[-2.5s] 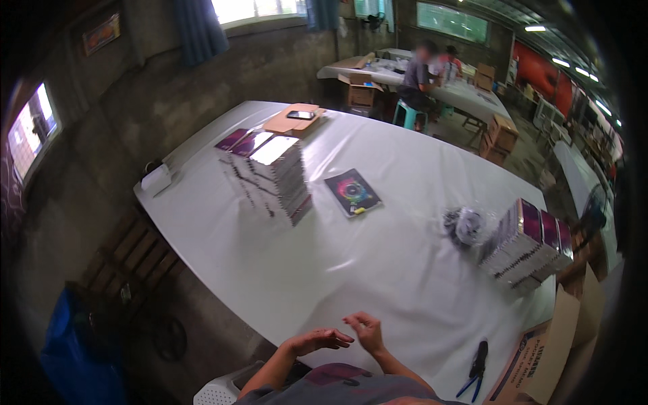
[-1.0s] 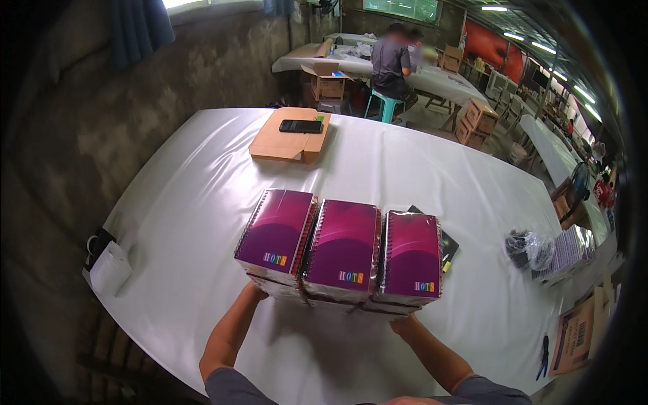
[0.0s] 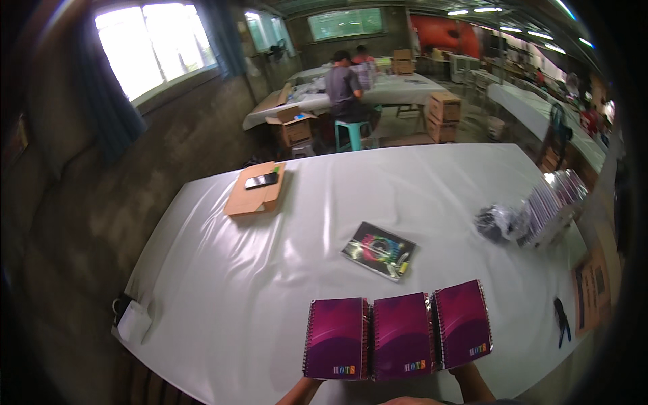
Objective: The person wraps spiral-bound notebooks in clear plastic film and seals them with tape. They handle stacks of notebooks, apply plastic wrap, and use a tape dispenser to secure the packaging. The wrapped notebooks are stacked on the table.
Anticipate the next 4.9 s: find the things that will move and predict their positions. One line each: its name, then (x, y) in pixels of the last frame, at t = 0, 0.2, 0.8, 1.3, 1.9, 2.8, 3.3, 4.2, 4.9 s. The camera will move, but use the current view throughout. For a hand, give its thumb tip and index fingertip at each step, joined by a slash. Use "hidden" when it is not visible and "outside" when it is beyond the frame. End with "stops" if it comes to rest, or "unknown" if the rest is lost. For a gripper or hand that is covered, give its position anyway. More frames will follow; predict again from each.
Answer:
stack of purple spiral notebooks: (401, 337) (454, 336) (558, 261) (570, 243) (563, 244) (565, 242) (567, 239) (563, 245) (562, 242)
large open cardboard box: (593, 289) (593, 289) (593, 289) (593, 289) (593, 289) hidden hidden (608, 264) hidden
left hand: (305, 337)/(316, 328) (348, 342)/(357, 332) (489, 292)/(487, 288) (509, 277)/(506, 274) (503, 277)/(503, 274) (510, 262)/(516, 260) (512, 258)/(518, 256) (514, 256)/(511, 258) (409, 377)/(400, 372)

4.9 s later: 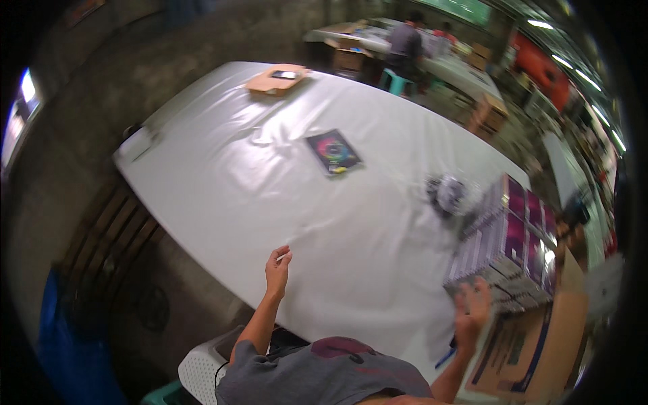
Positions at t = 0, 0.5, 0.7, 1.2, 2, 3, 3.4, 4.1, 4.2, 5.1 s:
blue-handled cutting pliers: (447, 355) (447, 355) (447, 355) (447, 355) (452, 356) (187, 195) (185, 205) (176, 197) (179, 192) (321, 309)
white-wrapped pack of black coils: (136, 145) (136, 145) (136, 145) (136, 145) (136, 145) (136, 145) (141, 146) (158, 163) (170, 171) (328, 264)
left hand: (291, 254)/(290, 248) (169, 254)/(186, 227) (105, 273)/(115, 233) (140, 244)/(157, 218) (128, 262)/(145, 300) (133, 207)/(137, 187) (142, 159)/(140, 131) (157, 171)/(156, 139) (168, 177)/(168, 144) (315, 243)/(338, 258)
right hand: (460, 302)/(465, 289) (287, 305)/(278, 288) (274, 287)/(272, 268) (400, 330)/(423, 321) (442, 357)/(462, 360) (194, 182)/(193, 192) (190, 196)/(192, 205) (181, 193)/(183, 198) (189, 191)/(187, 197) (340, 308)/(327, 312)

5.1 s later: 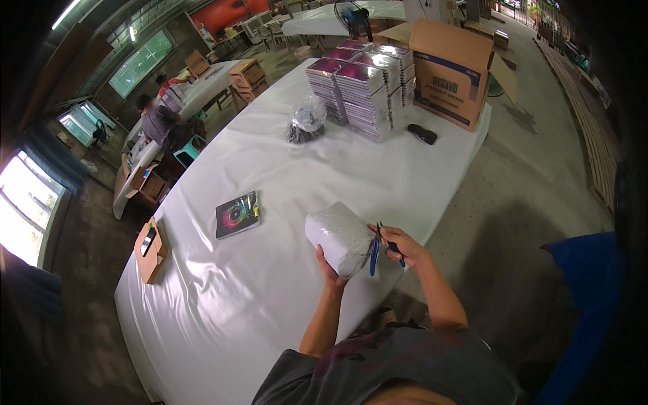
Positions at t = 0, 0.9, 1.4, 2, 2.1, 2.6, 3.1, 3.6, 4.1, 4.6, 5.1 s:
blue-handled cutting pliers: (382, 246) (326, 227) (343, 243) (365, 264) (383, 252) (379, 246) stops
white-wrapped pack of black coils: (340, 239) (327, 250) (321, 255) (321, 252) (324, 252) (324, 254) (320, 256) stops
left hand: (318, 247)/(336, 232) (326, 246)/(299, 251) (318, 248)/(298, 252) (317, 247)/(282, 234) (316, 246)/(287, 225) (320, 245)/(299, 224) (314, 252)/(296, 227) (315, 257)/(293, 234) (317, 258)/(295, 238) (318, 256)/(295, 237) (322, 249)/(304, 239)
right hand: (383, 229)/(386, 243) (319, 221)/(323, 219) (319, 236)/(317, 230) (354, 258)/(360, 256) (370, 246)/(377, 246) (333, 235)/(333, 206) (318, 251)/(301, 223) (316, 256)/(297, 230) (318, 254)/(297, 236) (319, 254)/(302, 234) (322, 251)/(306, 237)

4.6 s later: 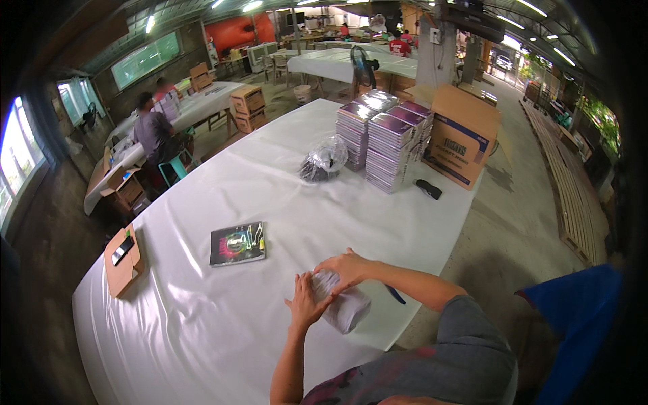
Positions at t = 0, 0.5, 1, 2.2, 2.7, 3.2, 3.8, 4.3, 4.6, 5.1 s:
white-wrapped pack of black coils: (339, 302) (343, 299) (341, 298) (339, 295) (334, 292) (333, 291) (333, 290) (341, 295) stops
left hand: (333, 296)/(308, 275) (339, 289)/(319, 277) (333, 288)/(320, 283) (349, 310)/(336, 289) (362, 309)/(342, 296) (362, 313)/(347, 301) (361, 311)/(348, 304) (334, 290)/(316, 276) (332, 287)/(314, 275) (329, 291)/(314, 286)
right hand: (337, 293)/(318, 272) (340, 291)/(324, 276) (338, 289)/(332, 287) (355, 296)/(340, 277) (357, 292)/(345, 277) (359, 297)/(350, 294) (359, 297)/(357, 295) (338, 288)/(330, 268) (339, 288)/(326, 271) (335, 282)/(328, 275)

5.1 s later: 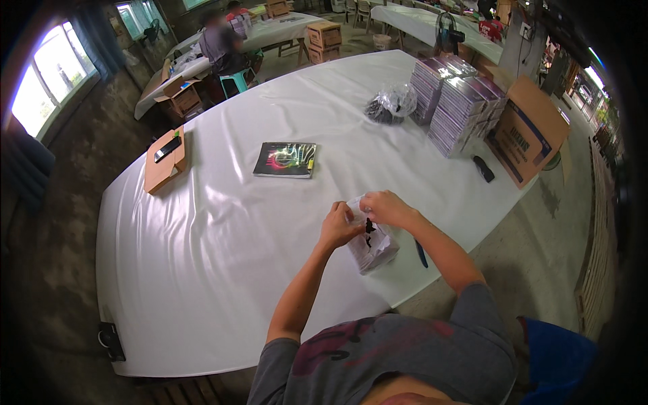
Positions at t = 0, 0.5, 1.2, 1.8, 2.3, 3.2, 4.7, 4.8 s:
left hand: (361, 228)/(349, 219) (365, 227)/(360, 220) (362, 225)/(357, 225) (362, 227)/(361, 224) (360, 230)/(359, 227) (345, 220)/(338, 218) (343, 214)/(341, 212) (344, 214)/(342, 212)
right hand: (370, 221)/(365, 212) (375, 226)/(377, 218) (376, 223)/(376, 218) (372, 223)/(374, 217) (370, 225)/(371, 219) (355, 226)/(345, 212) (356, 213)/(358, 200) (359, 215)/(362, 203)

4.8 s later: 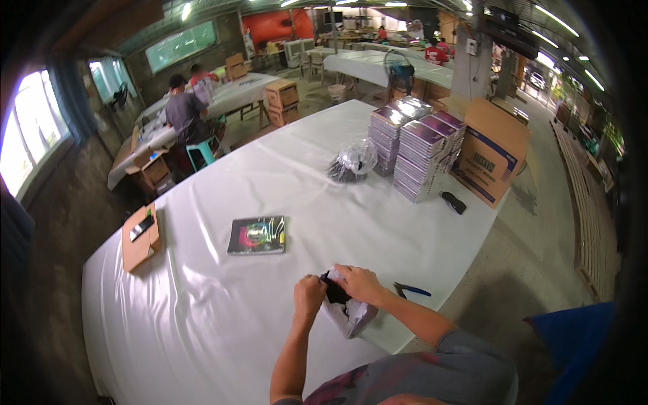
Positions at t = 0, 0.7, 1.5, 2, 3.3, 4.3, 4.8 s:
left hand: (320, 283)/(318, 280) (350, 303)/(325, 283) (362, 322)/(349, 309) (364, 323)/(349, 306) (354, 332)/(357, 328) (323, 319)/(314, 306) (311, 276)/(314, 283)
right hand: (336, 281)/(337, 268) (352, 284)/(360, 259) (359, 300)/(362, 290) (359, 304)/(355, 298) (400, 287)/(396, 289) (369, 269)/(371, 257) (345, 306)/(353, 277)

